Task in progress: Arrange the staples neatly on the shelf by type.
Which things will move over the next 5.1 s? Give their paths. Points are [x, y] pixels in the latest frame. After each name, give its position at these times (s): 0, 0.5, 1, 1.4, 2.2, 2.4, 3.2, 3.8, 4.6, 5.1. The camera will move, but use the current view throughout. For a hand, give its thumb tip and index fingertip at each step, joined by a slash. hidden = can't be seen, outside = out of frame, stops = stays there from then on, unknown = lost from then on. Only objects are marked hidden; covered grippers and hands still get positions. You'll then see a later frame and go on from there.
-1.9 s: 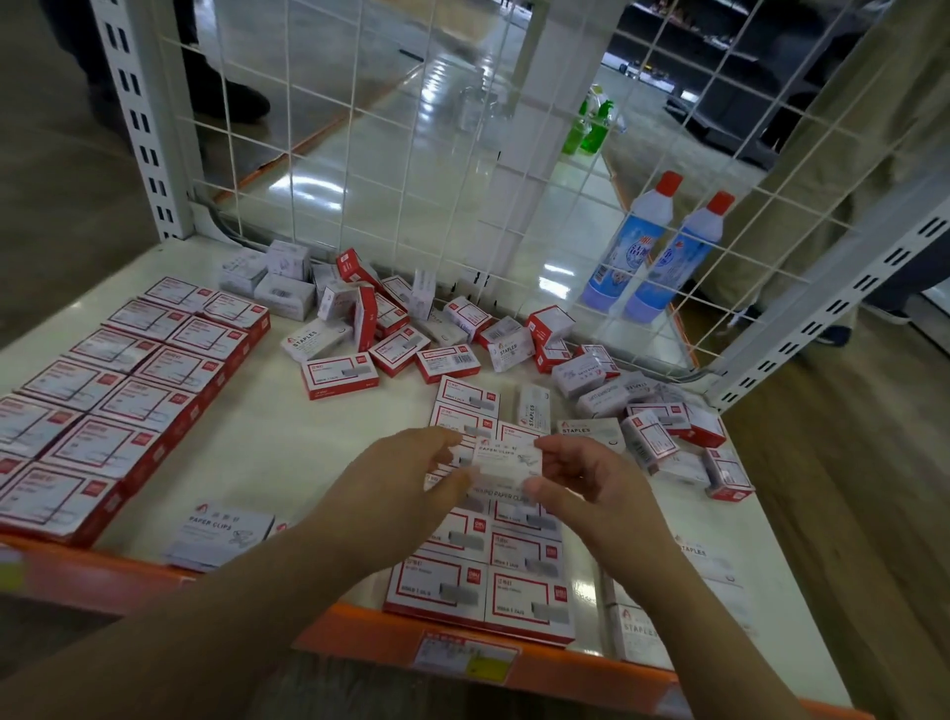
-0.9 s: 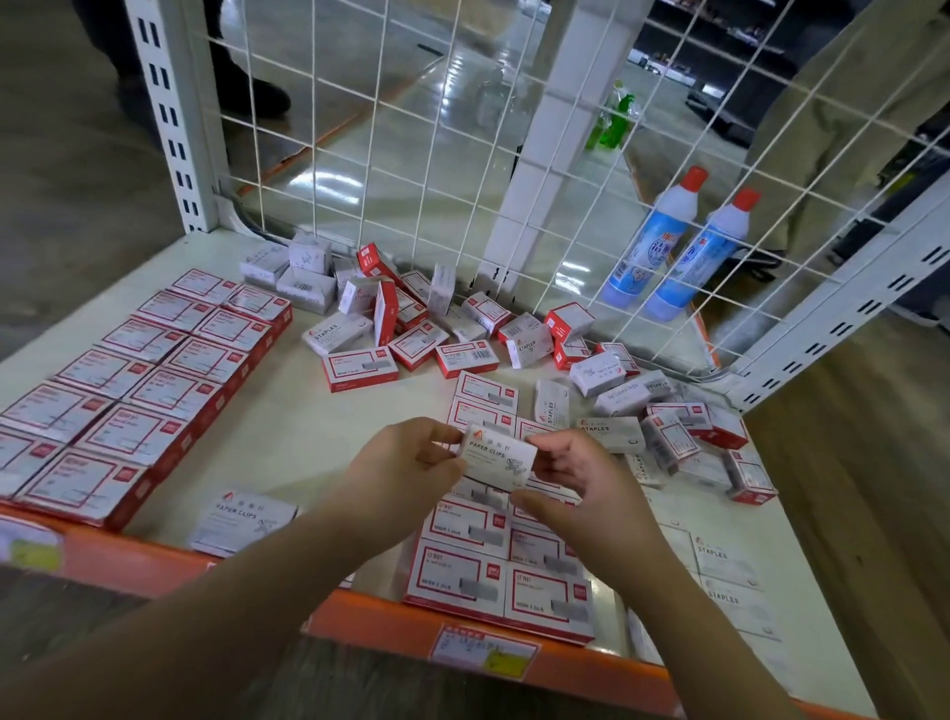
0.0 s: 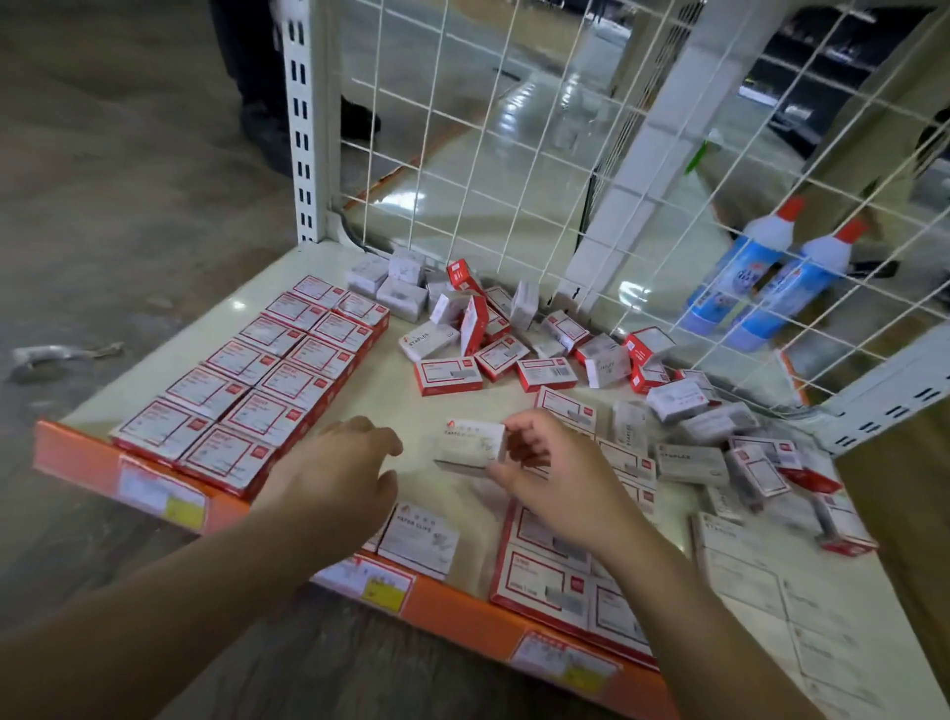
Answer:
white paper clips box: [471, 444] [419, 448] [385, 459] stops
red and white staples box: [448, 376] [448, 376] [448, 376] [448, 376] [448, 376] [448, 376] [440, 383] [449, 402] [512, 459] [517, 460]
left hand: [406, 443]/[415, 410] [391, 476]/[392, 444] [371, 477]/[380, 430] [372, 482]/[382, 441] [370, 484]/[382, 447] [382, 458]/[394, 416] [410, 421]/[406, 414] [417, 415]/[415, 378] [474, 461]/[471, 450] [482, 463]/[478, 452]
right hand: [479, 464]/[488, 426] [422, 457]/[436, 428] [402, 448]/[390, 421] [393, 458]/[382, 428] [392, 457]/[383, 427] [420, 438]/[410, 413] [452, 396]/[460, 354] [454, 421]/[473, 381] [531, 484]/[531, 418] [546, 480]/[538, 418]

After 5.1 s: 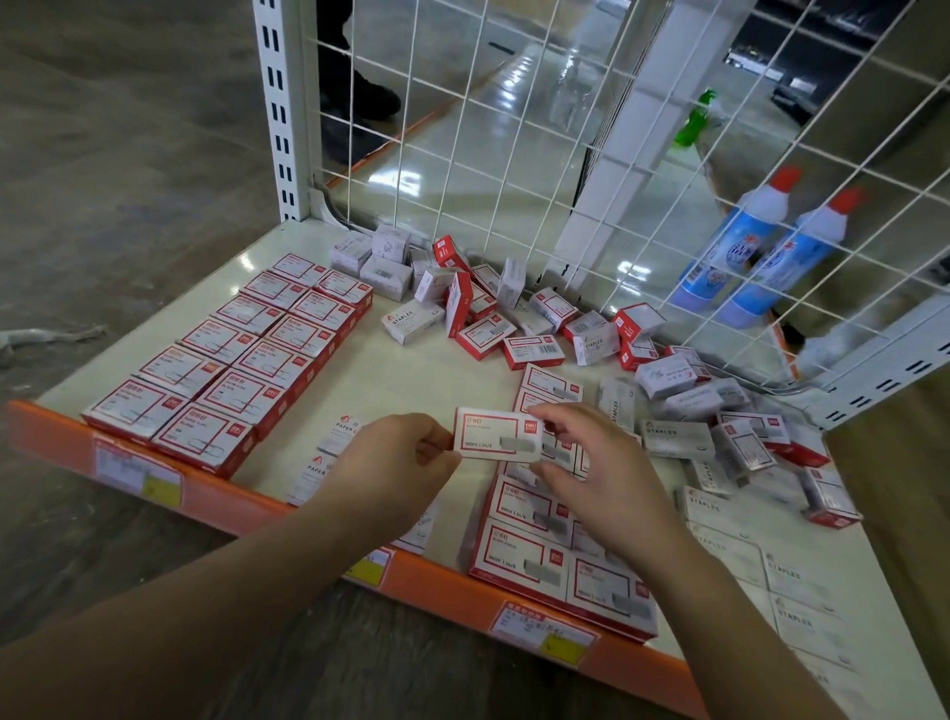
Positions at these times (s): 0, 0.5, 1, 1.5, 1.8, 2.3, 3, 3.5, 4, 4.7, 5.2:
red and white staples box: [497, 435] [542, 429] [613, 470] [626, 514] [620, 514] [613, 533] [614, 538] [623, 539] stops
white staples box: [677, 438] [677, 438] [677, 438] [677, 438] [677, 438] [677, 438] [677, 438] [677, 438] [677, 438] [688, 443] [681, 466]
left hand: [462, 439]/[460, 428] [482, 448]/[479, 417] [574, 515]/[579, 462] [599, 561]/[590, 475] [595, 560]/[586, 473] [597, 558]/[588, 474] [597, 559]/[589, 474] [612, 536]/[614, 474] [634, 486]/[625, 438] [635, 474]/[633, 444] [650, 468]/[640, 436]
right hand: [527, 455]/[519, 393] [570, 455]/[562, 395] [633, 492]/[626, 439] [646, 539]/[636, 496] [623, 513]/[614, 476] [611, 532]/[599, 491] [611, 539]/[595, 500] [653, 498]/[640, 467] [694, 452]/[687, 416] [701, 452]/[704, 449] [688, 494]/[710, 454]

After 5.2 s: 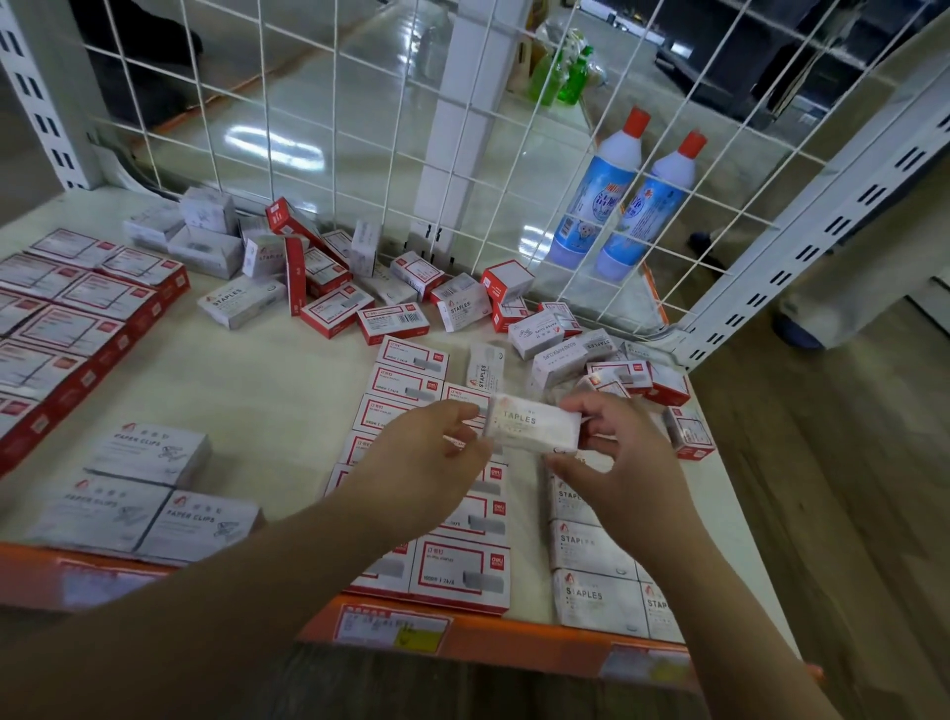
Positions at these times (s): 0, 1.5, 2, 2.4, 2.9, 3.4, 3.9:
white staples box: [533, 425] [627, 468] [687, 483] [658, 474] [655, 475] [640, 473] [640, 473]
left hand: [496, 432]/[492, 399] [588, 494]/[588, 467] [629, 517]/[631, 469] [632, 497]/[629, 474] [630, 498]/[627, 475] [605, 474]/[609, 438] [560, 421]/[557, 404]
right hand: [540, 453]/[555, 409] [638, 495]/[638, 447] [695, 505]/[696, 460] [669, 486]/[662, 444] [647, 475]/[647, 456] [646, 469]/[645, 442] [600, 403]/[614, 411]

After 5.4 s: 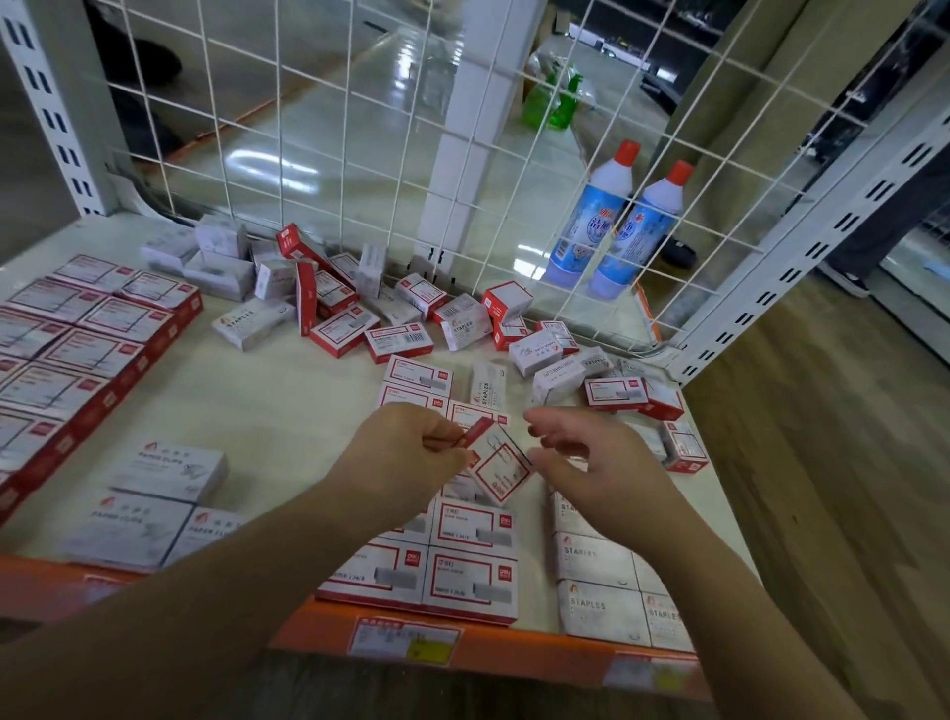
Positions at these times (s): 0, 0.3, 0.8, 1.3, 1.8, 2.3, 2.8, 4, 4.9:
red and white paper clips box: [494, 460] [480, 468] [479, 416] [438, 400] [417, 430] [401, 432] [367, 424] [191, 380] outside
left hand: [472, 445]/[474, 430] [456, 442]/[460, 415] [442, 442]/[446, 433] [406, 404]/[420, 386] [379, 424]/[398, 399] [371, 430]/[385, 401] [267, 409]/[281, 373] [39, 413]/[65, 370] outside
right hand: [523, 440]/[510, 400] [483, 434]/[469, 422] [499, 397]/[500, 380] [454, 411]/[463, 384] [418, 464]/[424, 395] [399, 465]/[404, 407] [364, 448]/[372, 412] [183, 398]/[194, 369] outside

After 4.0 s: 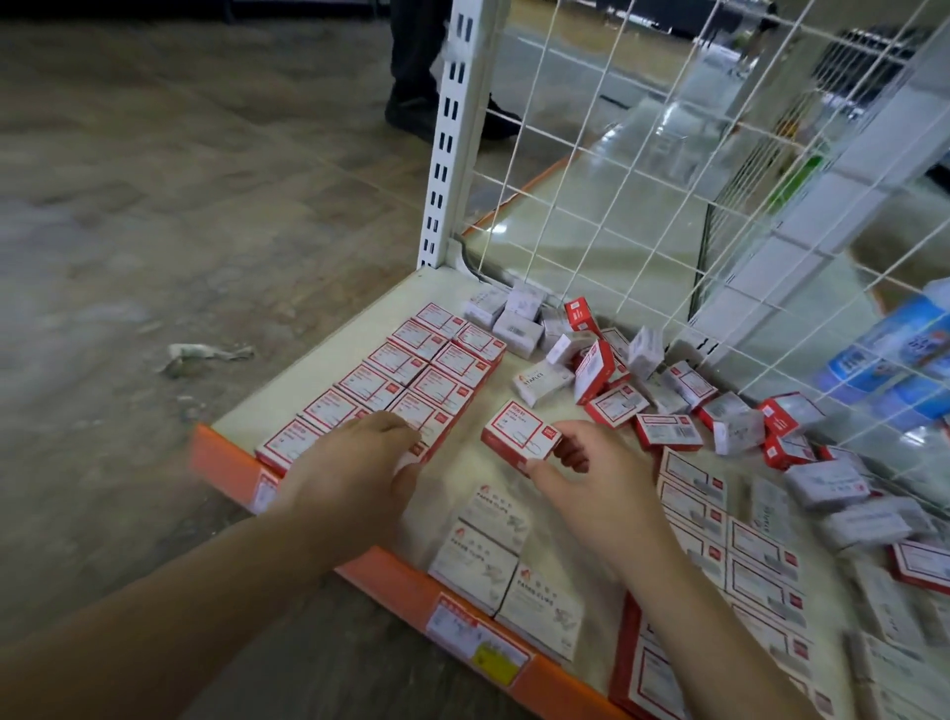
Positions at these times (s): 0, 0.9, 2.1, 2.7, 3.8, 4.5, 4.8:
red and white paper clips box: [521, 436] [327, 429] [321, 437] [313, 442] [321, 442] [316, 450] [309, 446]
left hand: [429, 441]/[437, 405] [267, 413]/[289, 366] [319, 444]/[359, 387] [307, 449]/[351, 393] [300, 441]/[359, 395] [315, 462]/[365, 396] [388, 454]/[416, 398]
right hand: [521, 454]/[528, 429] [317, 444]/[341, 411] [354, 473]/[372, 431] [353, 477]/[369, 430] [363, 496]/[384, 453] [364, 480]/[381, 437] [470, 449]/[465, 413]

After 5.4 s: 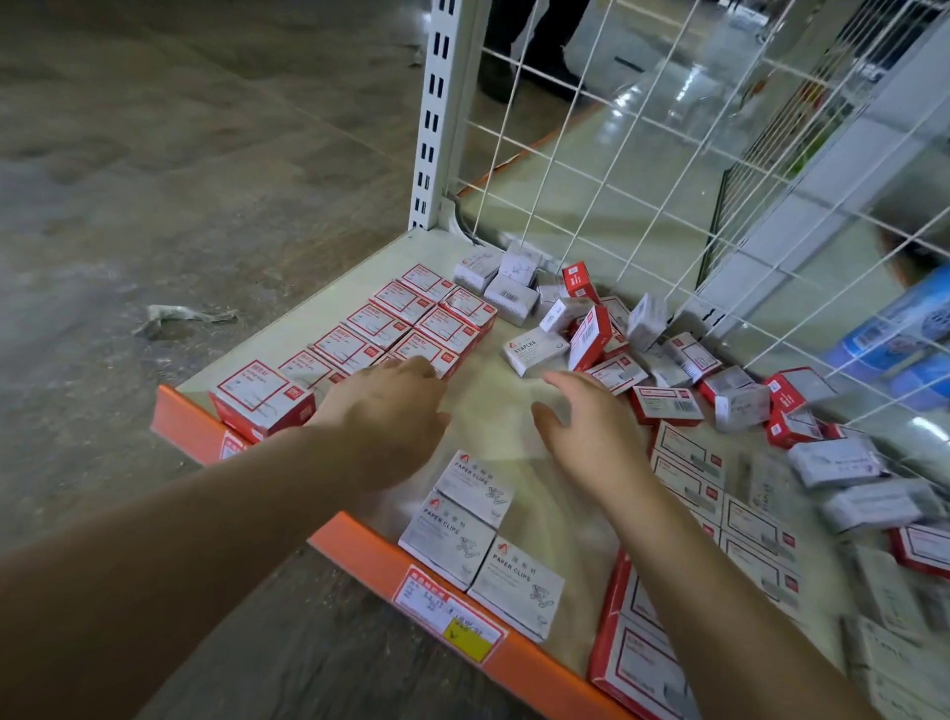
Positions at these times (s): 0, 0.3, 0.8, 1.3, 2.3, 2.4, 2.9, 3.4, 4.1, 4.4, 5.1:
white staples box: [536, 350] [536, 350] [495, 381] [505, 394] [646, 497] [652, 498] [646, 498] [685, 525] [936, 668] outside outside
left hand: [453, 400]/[445, 389] [452, 388]/[444, 384] [450, 391]/[448, 375] [457, 402]/[464, 375] [601, 483]/[608, 453] [600, 494]/[612, 460] [596, 486]/[597, 468] [610, 500]/[614, 467] [860, 653]/[863, 594] outside/[923, 662] outside/[921, 692]
right hand: [536, 393]/[541, 356] [527, 379]/[532, 349] [516, 377]/[507, 335] [522, 412]/[527, 387] [673, 530]/[676, 461] [684, 529]/[685, 459] [686, 531]/[680, 455] [720, 561]/[718, 486] outside outside outside

